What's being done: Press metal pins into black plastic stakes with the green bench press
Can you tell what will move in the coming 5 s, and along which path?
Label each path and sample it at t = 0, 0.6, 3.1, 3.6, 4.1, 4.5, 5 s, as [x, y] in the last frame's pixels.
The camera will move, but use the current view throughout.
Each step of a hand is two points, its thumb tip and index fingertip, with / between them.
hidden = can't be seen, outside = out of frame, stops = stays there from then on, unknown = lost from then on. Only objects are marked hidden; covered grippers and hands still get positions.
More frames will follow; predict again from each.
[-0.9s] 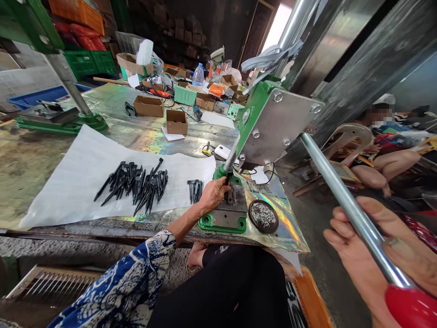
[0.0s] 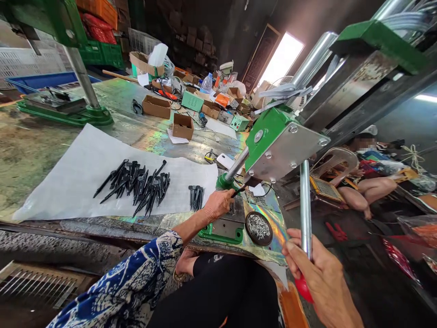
steel press lever with red knob: [306, 223] [305, 215] [356, 244] stops
black plastic stake: [237, 191] [243, 194] [188, 198] stops
black plastic stake: hidden hidden hidden hidden [162, 179] [176, 194] [206, 221]
left hand: [232, 199]/[233, 198] [237, 201]/[238, 199] [164, 183]/[165, 180] unknown
right hand: [287, 238]/[288, 233] [278, 229]/[283, 229] unknown

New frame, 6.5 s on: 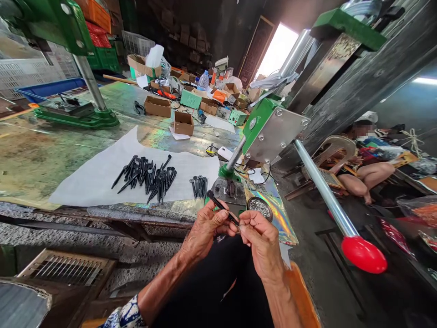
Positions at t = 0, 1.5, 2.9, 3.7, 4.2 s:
steel press lever with red knob: [330, 199] hidden [309, 194] [289, 189] [285, 189]
black plastic stake: [223, 209] [228, 175] [235, 178] [238, 179] [239, 179]
left hand: [231, 212]/[227, 209] [229, 182]/[231, 183] [231, 184]/[233, 185] stops

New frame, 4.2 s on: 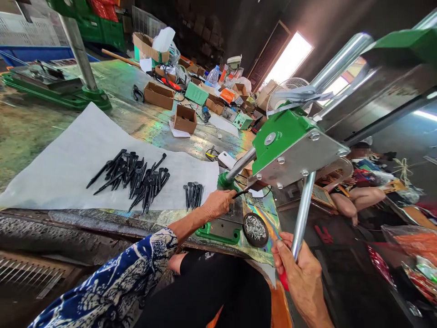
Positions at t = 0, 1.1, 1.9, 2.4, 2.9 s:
steel press lever with red knob: [300, 225] [294, 215] [293, 213] [294, 211] [297, 215]

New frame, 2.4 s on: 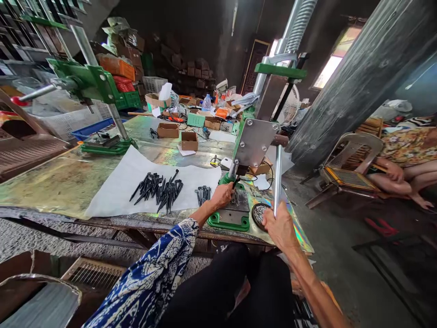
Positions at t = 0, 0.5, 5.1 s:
steel press lever with red knob: [277, 185] [282, 189] [358, 218]
left hand: [231, 192]/[233, 190] [231, 193]/[233, 192] [182, 196]/[180, 197]
right hand: [265, 209]/[269, 206] [264, 208]/[269, 206] [266, 218]/[268, 219]

